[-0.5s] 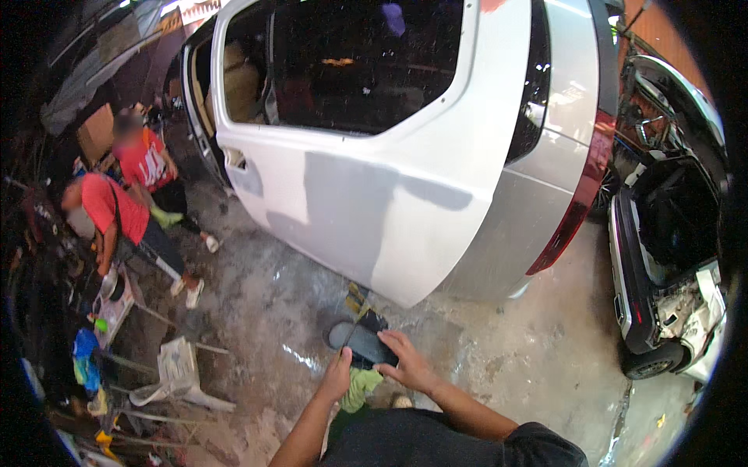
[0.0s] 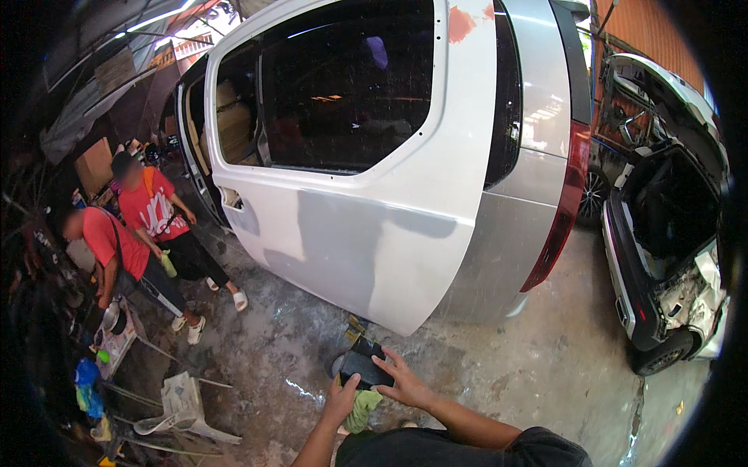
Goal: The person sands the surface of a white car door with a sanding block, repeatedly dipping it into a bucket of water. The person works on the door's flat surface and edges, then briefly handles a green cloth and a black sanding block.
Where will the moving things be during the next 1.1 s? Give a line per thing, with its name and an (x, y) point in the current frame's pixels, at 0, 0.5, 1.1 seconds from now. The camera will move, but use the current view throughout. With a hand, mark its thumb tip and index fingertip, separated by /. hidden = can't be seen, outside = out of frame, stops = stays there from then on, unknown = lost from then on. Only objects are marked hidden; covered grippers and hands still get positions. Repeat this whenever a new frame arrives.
black sanding block with sandpaper: (366, 367) (380, 382) (361, 375)
right hand: (375, 390)/(375, 359) (391, 369)/(382, 361) (374, 371)/(370, 361)

